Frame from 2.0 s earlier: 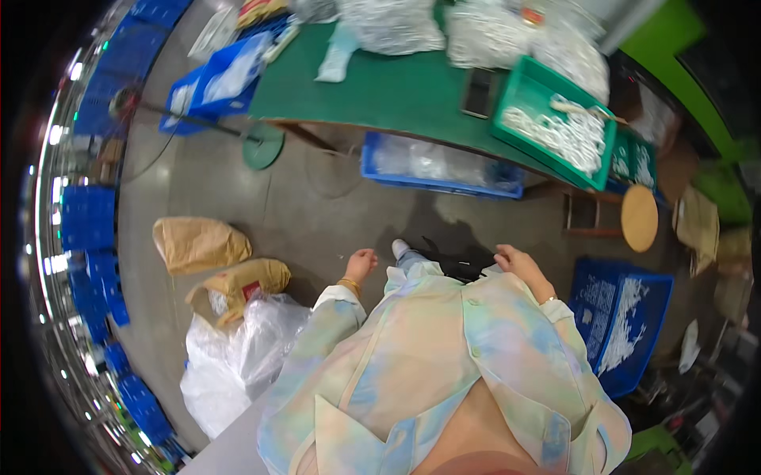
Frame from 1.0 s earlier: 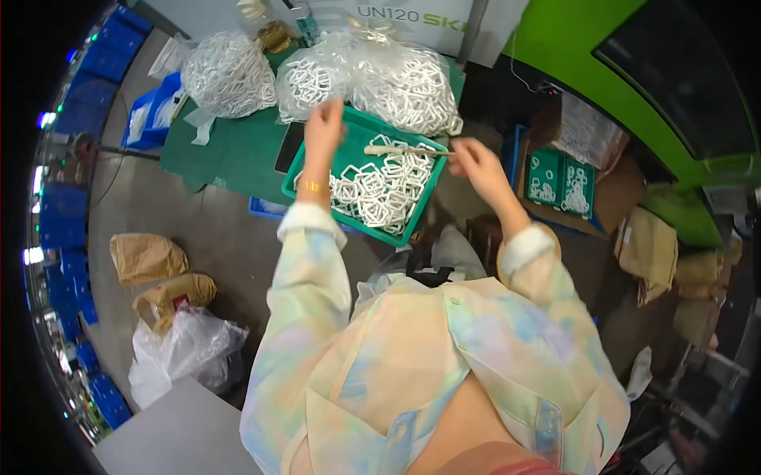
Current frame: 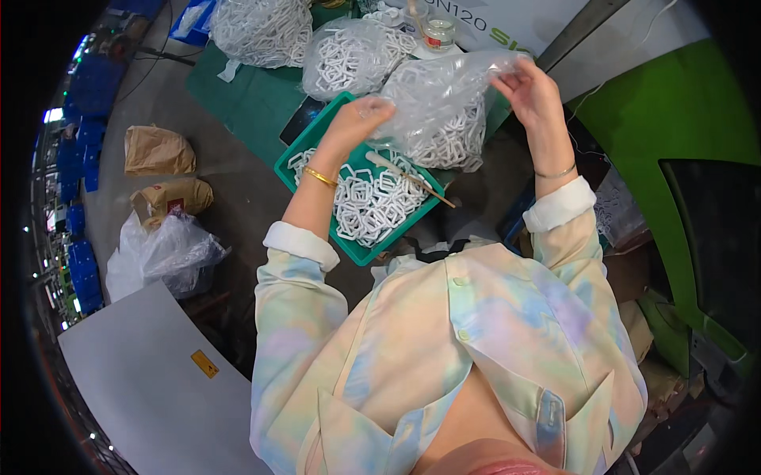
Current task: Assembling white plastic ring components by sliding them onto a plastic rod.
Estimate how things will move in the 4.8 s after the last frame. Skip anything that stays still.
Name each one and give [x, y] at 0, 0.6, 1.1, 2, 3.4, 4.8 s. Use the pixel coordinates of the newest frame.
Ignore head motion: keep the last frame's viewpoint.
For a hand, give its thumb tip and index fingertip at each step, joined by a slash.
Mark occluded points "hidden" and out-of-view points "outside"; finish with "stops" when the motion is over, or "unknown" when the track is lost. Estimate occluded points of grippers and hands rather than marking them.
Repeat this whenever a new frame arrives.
left hand: [387, 107]/[386, 107] [346, 96]/[354, 97] [345, 65]/[371, 66] [344, 87]/[363, 82] [344, 85]/[359, 90] [347, 167]/[347, 164]
right hand: [518, 59]/[510, 62] [520, 121]/[513, 123] [512, 48]/[486, 61] [506, 58]/[508, 68] [454, 107]/[439, 91] [436, 205]/[442, 183]

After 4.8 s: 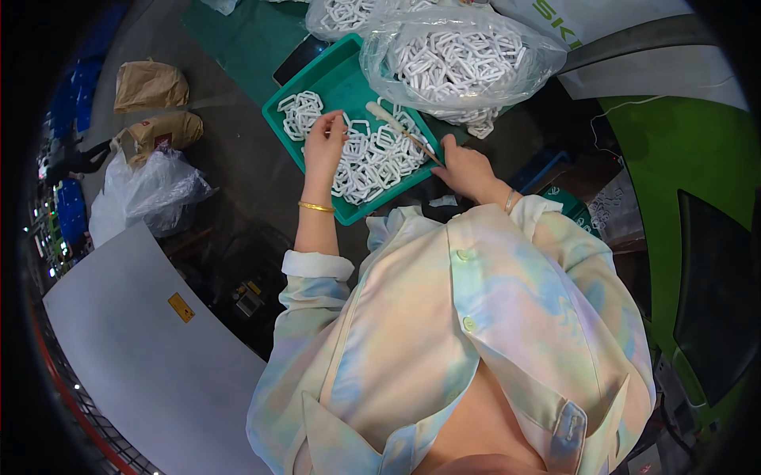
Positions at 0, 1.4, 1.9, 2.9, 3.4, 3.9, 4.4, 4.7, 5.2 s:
thin rod with cream wrapped end: [401, 129] [486, 55] [557, 93] [563, 113] [550, 117] [447, 90] [413, 96] [485, 47] [481, 35]
bunch of white plastic rings: hidden [339, 123] [351, 122] [373, 120] [385, 121] [364, 118] [382, 87] [438, 88] [457, 94]
left hand: [341, 118]/[343, 114] [339, 121]/[330, 110] [412, 152]/[402, 138] [372, 119]/[369, 109] [381, 123]/[381, 110] [360, 124]/[358, 117] [391, 90]/[381, 76] [436, 87]/[434, 68] [444, 90]/[453, 71]
right hand: [435, 171]/[446, 148] [511, 108]/[504, 90] [553, 140]/[543, 132] [526, 141]/[515, 134] [511, 131]/[505, 116] [464, 127]/[453, 124] [450, 136]/[447, 134] [446, 122]/[460, 101] [461, 116]/[470, 102]

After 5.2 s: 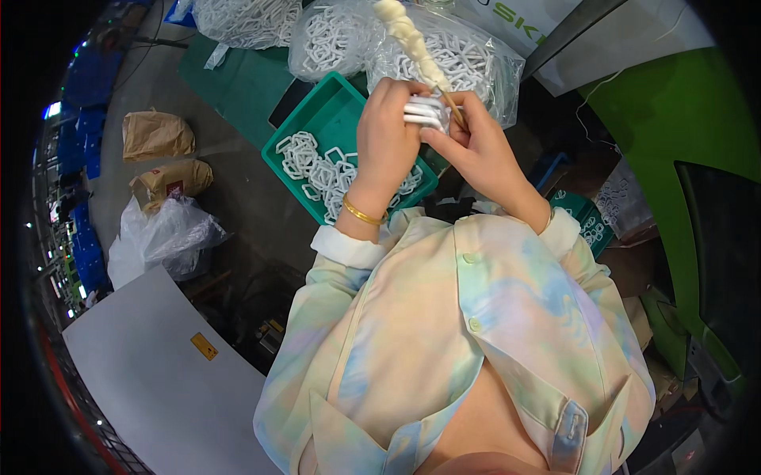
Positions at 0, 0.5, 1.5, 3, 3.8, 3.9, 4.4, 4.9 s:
thin rod with cream wrapped end: [420, 52] [423, 123] [442, 47] [432, 120] [412, 124] [416, 129] [471, 71] [455, 91]
bunch of white plastic rings: [426, 113] [390, 89] [416, 104] [406, 83] [418, 79] [403, 82] [410, 98] [414, 106]
left hand: [415, 112]/[419, 92] [397, 84]/[413, 74] [428, 94]/[441, 76] [391, 84]/[414, 59] [394, 83]/[427, 57] [379, 80]/[415, 54] [406, 102]/[416, 69] [420, 110]/[434, 73]
right hand: [431, 132]/[440, 118] [469, 151]/[464, 151] [439, 102]/[460, 90] [474, 142]/[480, 149] [461, 145]/[473, 155] [466, 152]/[478, 162] [499, 117]/[501, 131] [488, 127]/[492, 137]

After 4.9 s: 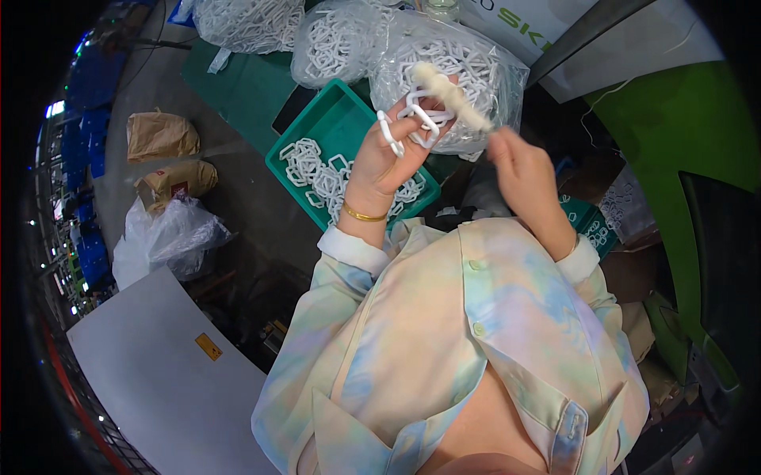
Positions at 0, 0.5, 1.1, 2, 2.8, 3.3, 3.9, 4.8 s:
large clear plastic bag of white rings: [452, 81] [452, 81] [452, 81] [452, 81] [452, 81] [434, 90] [440, 88] [440, 88]
thin rod with cream wrapped end: [458, 102] [413, 145] [511, 79] [527, 81] [520, 85] [495, 97] [493, 104] [489, 113]
bunch of white plastic rings: [416, 119] [417, 101] [420, 83] hidden hidden hidden hidden hidden
left hand: [422, 124]/[436, 84] [420, 118]/[430, 89] [427, 92]/[439, 69] [435, 89]/[442, 70] [444, 100]/[441, 70] [426, 152]/[428, 141] [406, 177]/[388, 154] [372, 172]/[369, 162]
right hand: [490, 140]/[495, 149] [459, 171]/[470, 175] [536, 118]/[531, 140] [546, 120]/[538, 139] [542, 123]/[534, 143] [525, 133]/[521, 152] unknown

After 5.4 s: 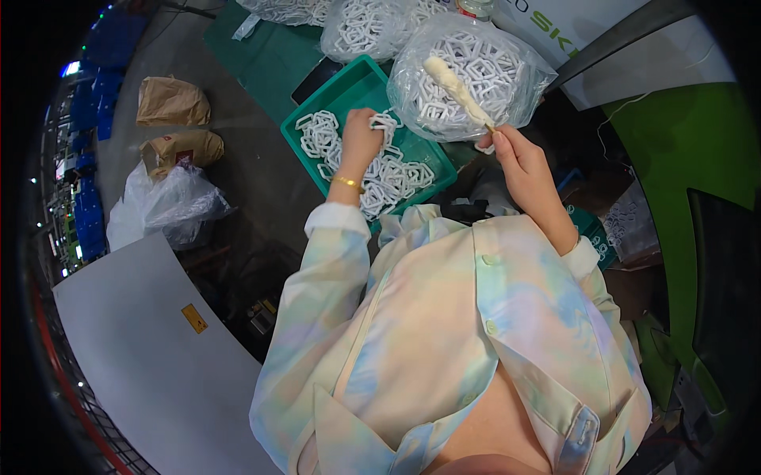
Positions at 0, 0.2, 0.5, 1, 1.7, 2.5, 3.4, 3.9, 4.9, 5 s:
thin rod with cream wrapped end: [461, 95] [474, 100] [497, 101] [443, 98] [478, 57] [486, 59] [496, 65] [520, 50] [549, 75] [554, 76]
bunch of white plastic rings: [383, 123] [397, 124] [390, 131] [393, 102] [473, 110] [464, 108] [455, 93] [461, 93] [420, 62] [430, 39]
left hand: [382, 124]/[380, 115] [393, 117]/[389, 109] [382, 125]/[378, 116] [387, 108]/[389, 89] [473, 104]/[473, 89] [480, 90]/[495, 84] [462, 89]/[468, 63] [467, 95]/[469, 62] [428, 52]/[449, 8] [449, 30]/outside
right hand: [496, 136]/[487, 145] [506, 141]/[496, 149] [522, 144]/[511, 152] [480, 138]/[468, 136] [476, 129]/[490, 122] [485, 122]/[492, 112] [508, 113]/[511, 117] [520, 99]/[524, 100] [561, 115]/[551, 123] [565, 117]/[555, 125]

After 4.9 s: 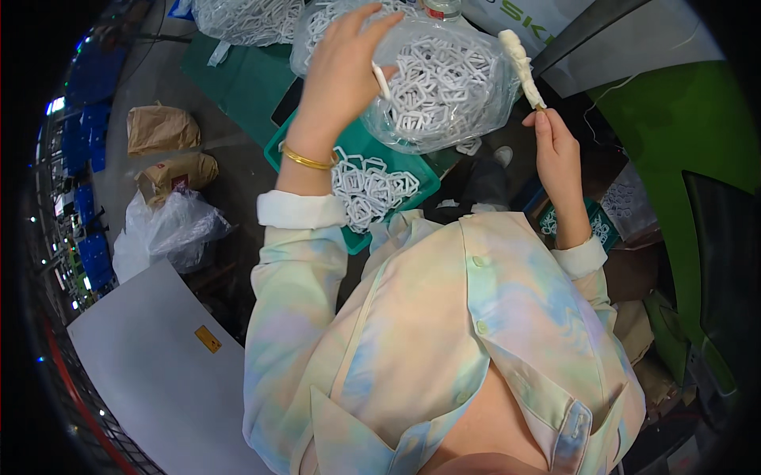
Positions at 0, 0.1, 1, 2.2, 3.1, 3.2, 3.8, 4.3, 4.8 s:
thin rod with cream wrapped end: [523, 71] [528, 71] [534, 100] [527, 105] [503, 97] [501, 96] [502, 98] [448, 107] [430, 89]
bunch of white plastic rings: [382, 81] [385, 58] hidden hidden hidden hidden hidden hidden hidden
bunch of white plastic rings: hidden hidden hidden hidden [362, 126] [361, 128] [363, 117] [329, 123] [361, 115]
left hand: [390, 67]/[402, 18] [404, 44]/outside [361, 161]/[351, 156] [344, 125]/[323, 112] [367, 127]/[357, 121] [361, 129]/[353, 122] [360, 111]/[352, 104] [328, 128]/[326, 117] [358, 109]/[361, 101]
right hand: [539, 113]/[530, 122] [544, 114]/[534, 123] [548, 139]/[537, 149] [541, 144]/[533, 155] [524, 135]/[517, 147] [524, 135]/[516, 147] [523, 137]/[517, 148] [479, 141]/[474, 140] [435, 150]/[444, 132]

